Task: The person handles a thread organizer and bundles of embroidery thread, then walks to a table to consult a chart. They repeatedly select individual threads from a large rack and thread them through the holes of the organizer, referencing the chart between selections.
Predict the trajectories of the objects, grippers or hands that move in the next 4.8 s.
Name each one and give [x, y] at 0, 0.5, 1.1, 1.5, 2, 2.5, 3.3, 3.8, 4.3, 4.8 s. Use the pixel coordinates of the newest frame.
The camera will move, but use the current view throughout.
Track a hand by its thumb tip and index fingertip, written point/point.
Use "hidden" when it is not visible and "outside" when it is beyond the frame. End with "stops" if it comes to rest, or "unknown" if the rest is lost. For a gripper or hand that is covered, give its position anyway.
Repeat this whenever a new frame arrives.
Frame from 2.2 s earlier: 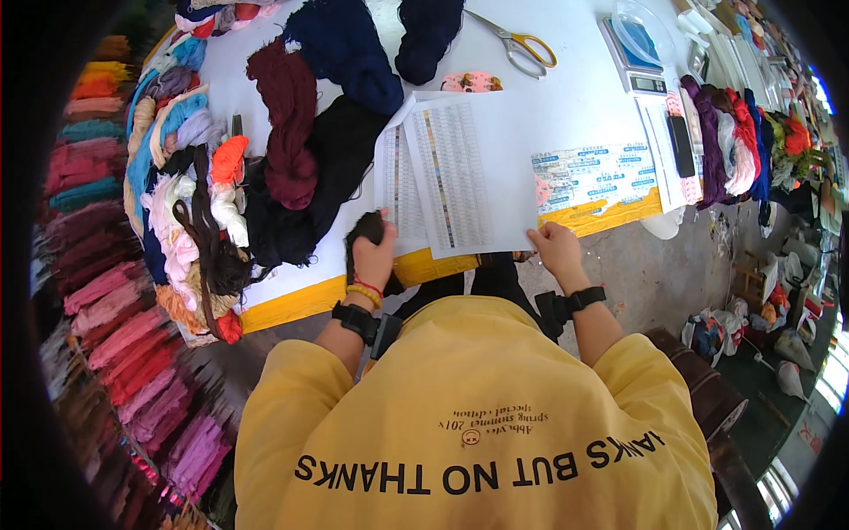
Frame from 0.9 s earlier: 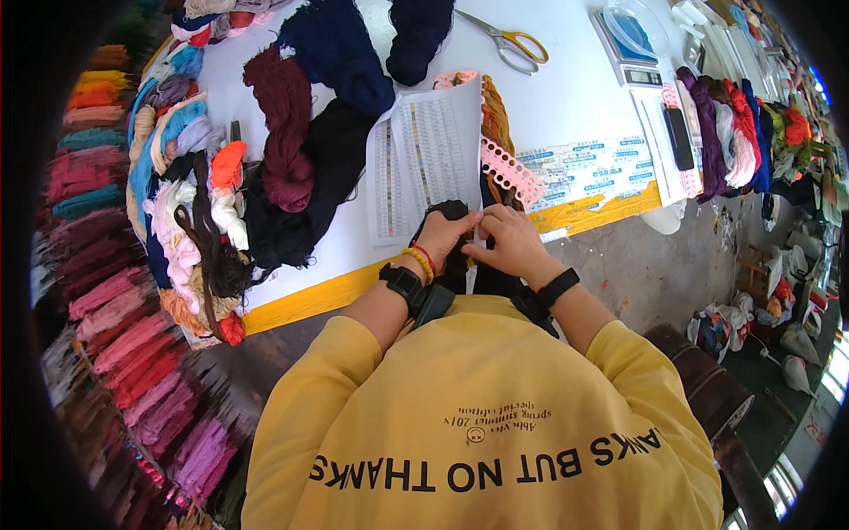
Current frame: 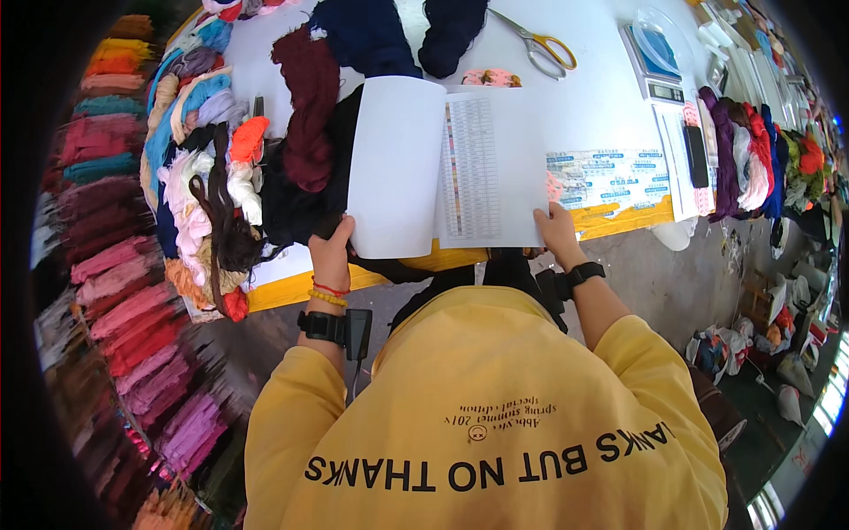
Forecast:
stapled paper color chart: [448, 170] [445, 166] [442, 165] [445, 163] [454, 167] [462, 167] [492, 228] [462, 218] [469, 212] [445, 222]
dark brown thread bundle: [326, 231] hidden hidden hidden [347, 217] [386, 206] hidden hidden [358, 234] [366, 240]
left hand: [349, 218]/[351, 217] [345, 220]/[346, 218] [341, 219]/[344, 217] [345, 217]/[348, 215] [370, 210]/[372, 209] [404, 200]/[412, 196] [407, 165]/[407, 161] [430, 209]/[411, 184] [390, 229]/[358, 211] [393, 231]/[390, 220]
right hand: [535, 211]/[537, 210] [542, 208]/[543, 210] [544, 207]/[545, 209] [544, 206]/[545, 208] [543, 206]/[542, 208] [534, 194]/[527, 207] [586, 255]/[581, 250] [548, 228]/[545, 227] [531, 207]/[526, 207] [515, 201]/[510, 204]

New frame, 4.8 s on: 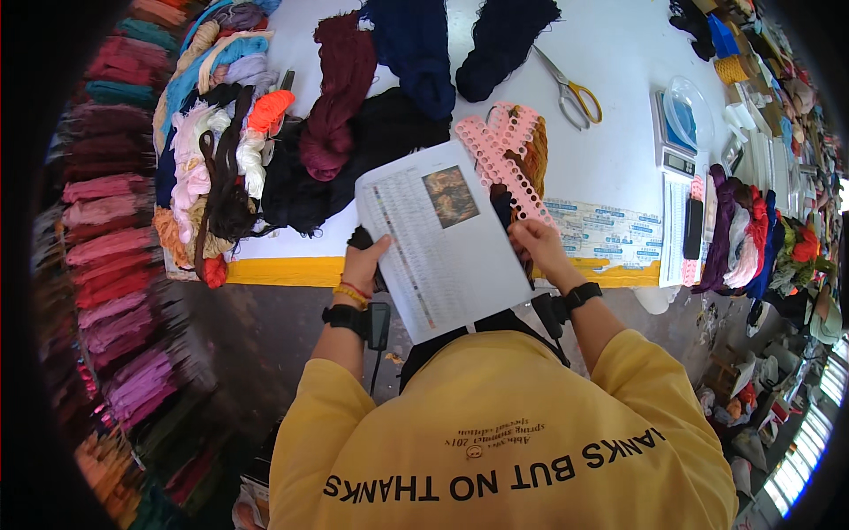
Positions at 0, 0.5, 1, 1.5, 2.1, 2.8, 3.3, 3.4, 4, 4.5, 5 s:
stapled paper color chart: [442, 241] [394, 247] [397, 242] [398, 240] [396, 241] [386, 240] [381, 241] [379, 242] [355, 249] [361, 241] [383, 238]
dark brown thread bundle: [361, 240] [332, 261] [335, 255] [337, 252] [332, 255] [323, 257] [319, 261] [319, 263] [300, 276] [302, 260] [320, 241]
pink organizer with black and rust threads: [515, 132] [515, 132] [515, 132] [515, 132] [515, 132] [515, 132] [474, 162] [472, 161] [406, 198] [448, 257] [539, 249]
pink organizer with dark brown and navy threads: [504, 172] [501, 167] [502, 166] [505, 183] [575, 200] [543, 168] stops
left hand: [389, 237]/[388, 226] [359, 255]/[357, 243] [360, 250]/[360, 243] [364, 248]/[363, 239] [358, 249]/[356, 240] [348, 251]/[345, 240] [344, 254]/[340, 241] [343, 255]/[339, 241] [321, 267]/[318, 255] [325, 253]/[322, 238] [346, 240]/[343, 225]
right hand: [513, 236]/[508, 238] [522, 221]/[544, 193] [517, 219]/[542, 195] [530, 207]/[529, 208] [591, 228]/[587, 226] [517, 183]/[527, 177] [507, 170]/[501, 160] [506, 168]/[499, 158] [459, 223]/[443, 213] [463, 276]/[454, 254] [535, 286]/[550, 260]

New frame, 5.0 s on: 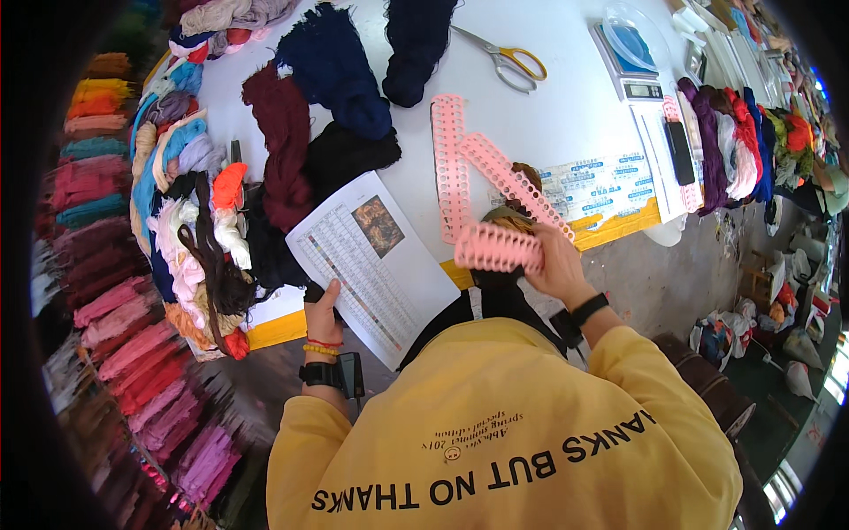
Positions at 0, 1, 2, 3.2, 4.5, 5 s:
stapled paper color chart: [371, 268] [349, 262] [326, 239] [511, 204] [679, 315] [744, 320]
dark brown thread bundle: [314, 291] [296, 288] [291, 260] [440, 164] [644, 302] [732, 275]
pink organizer with black and rust threads: [501, 249] [555, 232] [536, 169] hidden [719, 361] [719, 359]
pink organizer with dark brown and navy threads: [517, 188] [517, 188] [517, 188] hidden [700, 308] [752, 268]
empty pink thread organizer: [451, 168] [451, 168] [451, 168] [441, 130] [681, 273] [744, 255]
left hand: [337, 282]/[332, 269] [321, 279]/[315, 259] [311, 254]/[318, 229] [470, 170]/[462, 172] [663, 305]/[663, 291] [743, 295]/[740, 295]
right hand: [531, 265]/[537, 236] [525, 273]/[540, 262] [529, 224]/[532, 203] [520, 220]/[518, 206] [700, 370]/[705, 373] [705, 367]/[702, 371]

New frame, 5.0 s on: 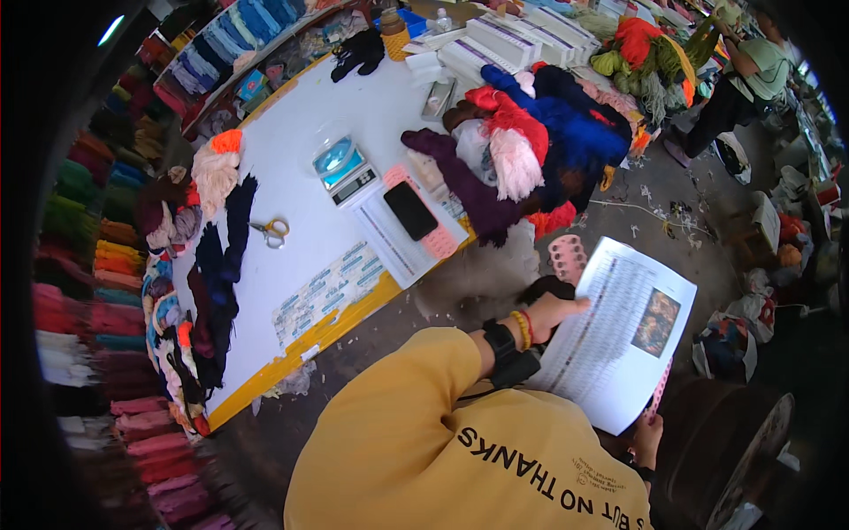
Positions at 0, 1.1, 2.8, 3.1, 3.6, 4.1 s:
stapled paper color chart: [617, 334] [739, 214] [777, 138] [773, 124] [773, 112] [743, 69]
dark brown thread bundle: [547, 289] [713, 182] [766, 123] [763, 111] hidden hidden
pink organizer with black and rust threads: [658, 392] [774, 250] [804, 144] [800, 133] [793, 130] [773, 129]
pink organizer with dark brown and navy threads: [570, 260] [730, 159] [770, 113] [767, 101] [764, 90] [738, 54]
empty pink thread organizer: [562, 252] [718, 158] hidden hidden hidden hidden
left hand: [585, 303]/[592, 304] [725, 190]/[723, 198] [771, 127]/[771, 129] [767, 113]/[766, 116] [768, 103]/[766, 104] [738, 62]/[737, 63]
right hand: [638, 412]/[644, 416] [775, 256]/[771, 259] [808, 152]/[808, 154] [804, 138]/[803, 140] [796, 135]/[796, 136] [775, 130]/[777, 134]

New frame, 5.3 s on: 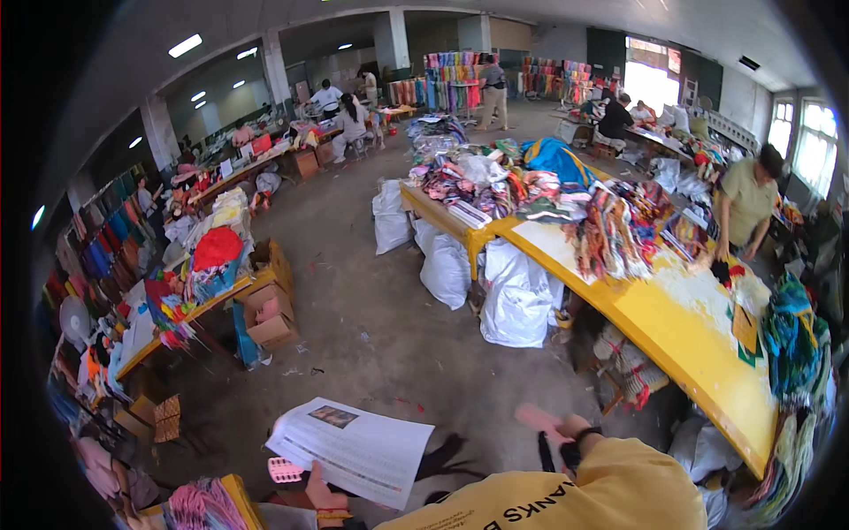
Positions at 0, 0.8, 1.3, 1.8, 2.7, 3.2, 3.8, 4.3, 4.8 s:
stapled paper color chart: [352, 448] [318, 238] [302, 207] [324, 164] [363, 136] [380, 120] [412, 109] [413, 106] [426, 102]
dark brown thread bundle: hidden [280, 253] [275, 217] [300, 167] [342, 135] [363, 120] [395, 107] [401, 102] [413, 100]
pink organizer with black and rust threads: [544, 424] [440, 289] [354, 210] [369, 168] [359, 148] [379, 127] [411, 114] [424, 106] [432, 102]
pink organizer with dark brown and navy threads: [285, 469] [271, 239] [269, 207] [297, 157] [340, 128] [360, 114] [393, 101] [398, 98] [411, 96]
left hand: [314, 462]/[320, 456] [290, 247]/[293, 248] [282, 211]/[285, 212] [306, 167]/[307, 167] [348, 132]/[351, 133] [368, 118]/[370, 119] [400, 106]/[402, 106] [405, 101]/[406, 102] [418, 98]/[419, 99]
right hand: [555, 430]/[562, 429] [444, 290]/[453, 297] [361, 210]/[365, 214] [365, 172]/[364, 174] [358, 144]/[360, 148] [380, 124]/[382, 126] [411, 112]/[414, 113] [419, 107]/[422, 106] [428, 101]/[431, 104]

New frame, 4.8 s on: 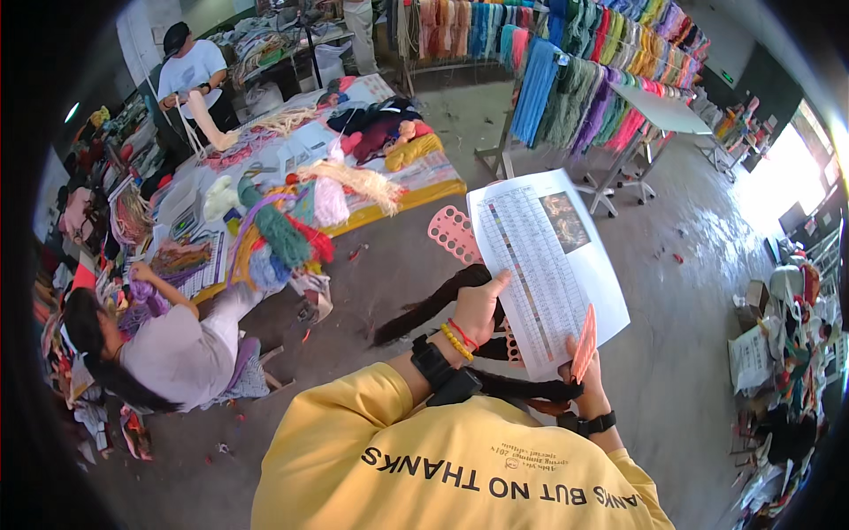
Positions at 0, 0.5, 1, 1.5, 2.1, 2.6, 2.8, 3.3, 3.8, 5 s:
stapled paper color chart: [547, 269] [482, 166] [412, 118] [400, 162] [403, 160] [400, 161] [401, 161] [472, 130] [591, 147] [635, 127]
dark brown thread bundle: [464, 282] [449, 181] [386, 144] [372, 179] [374, 190] [375, 191] [375, 191] [375, 191] hidden hidden
pink organizer with black and rust threads: [582, 348] [548, 213] [534, 159] [507, 156] [498, 155] [497, 154] [499, 152] [528, 153] [618, 187] [704, 129]
pink organizer with dark brown and navy threads: [456, 236] [424, 155] [369, 131] [359, 170] [371, 162] [371, 162] [371, 162] [371, 162] [371, 162] hidden
left hand: [506, 273]/[513, 269] [470, 179]/[465, 166] [396, 131]/[396, 133] [382, 169]/[383, 172] [379, 190]/[381, 196] [403, 171]/[402, 179] [402, 169]/[400, 174] [464, 129]/[464, 128] [581, 134]/[583, 135] [626, 119]/[626, 120]
right hand: [567, 333]/[568, 322] [531, 197]/[523, 204] [523, 152]/[520, 161] [503, 148]/[500, 155] [495, 146]/[494, 153] [497, 142]/[496, 151] [502, 139]/[501, 150] [543, 143]/[540, 154] [636, 184]/[632, 197] [708, 120]/[711, 125]

